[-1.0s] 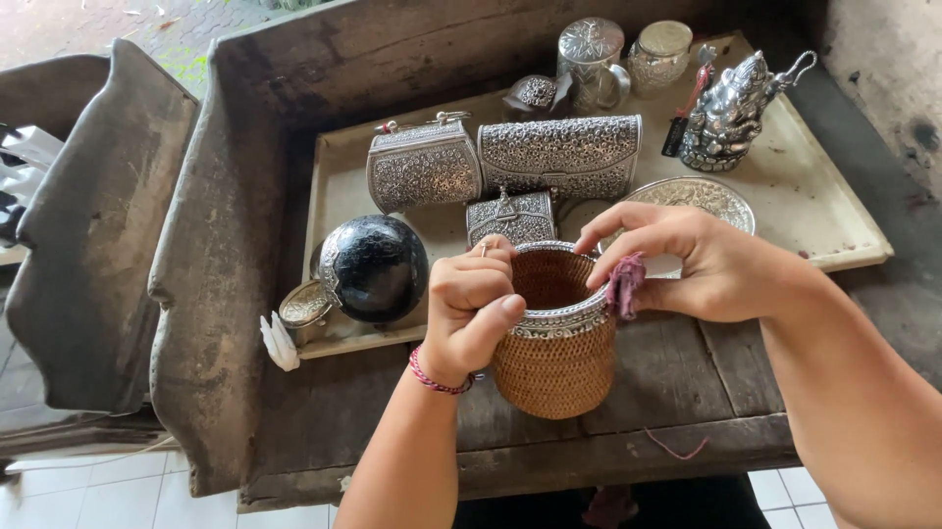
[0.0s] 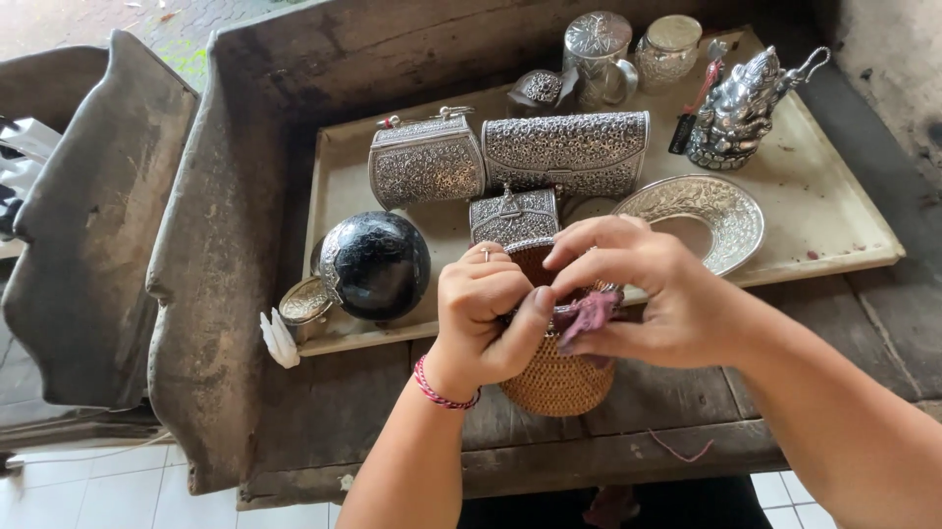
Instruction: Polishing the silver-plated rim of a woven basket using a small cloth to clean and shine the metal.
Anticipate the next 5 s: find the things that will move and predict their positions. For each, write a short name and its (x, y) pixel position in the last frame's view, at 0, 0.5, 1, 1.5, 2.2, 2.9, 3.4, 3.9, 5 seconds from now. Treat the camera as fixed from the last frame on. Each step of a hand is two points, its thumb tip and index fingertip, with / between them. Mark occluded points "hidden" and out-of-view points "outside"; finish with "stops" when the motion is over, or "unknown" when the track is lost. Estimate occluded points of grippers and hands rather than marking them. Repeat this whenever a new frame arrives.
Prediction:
woven basket with silver rim: (556, 331) (565, 341) (566, 338) (561, 338) (574, 341) (575, 341) (565, 345) (552, 341) (549, 342)
small purple polishing cloth: (589, 317) (600, 319) (602, 317) (631, 300) (630, 305) (610, 316) (623, 295) (594, 328) (587, 325)
left hand: (548, 287)/(509, 327) (549, 291)/(508, 331) (542, 288)/(504, 327) (512, 300)/(518, 313) (556, 301)/(510, 337) (554, 301)/(505, 337) (536, 297)/(502, 330) (569, 303)/(514, 340) (561, 311)/(509, 335)
right hand: (572, 350)/(552, 302) (590, 358)/(585, 321) (589, 356)/(580, 323) (625, 318)/(611, 321) (626, 320)/(600, 303) (601, 350)/(587, 316) (622, 300)/(597, 301) (585, 328)/(585, 311) (580, 338)/(576, 321)

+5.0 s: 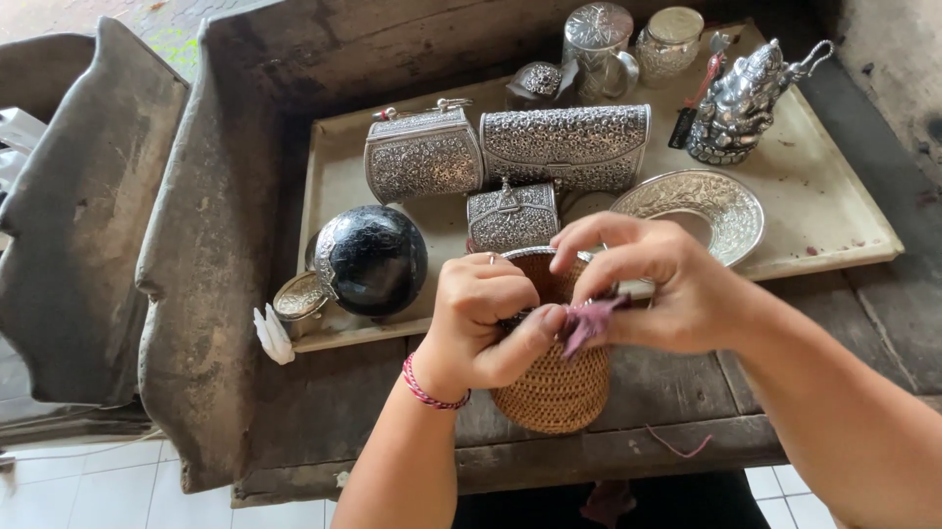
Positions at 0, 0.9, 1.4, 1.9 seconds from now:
small purple polishing cloth: (587, 323) (596, 316) (589, 327) (610, 300)
left hand: (562, 309)/(508, 333) (563, 303)/(519, 336) (559, 306)/(519, 334) (532, 295)/(491, 321)
right hand: (580, 336)/(576, 318) (590, 326)/(582, 323) (581, 344)/(568, 325) (599, 308)/(582, 288)

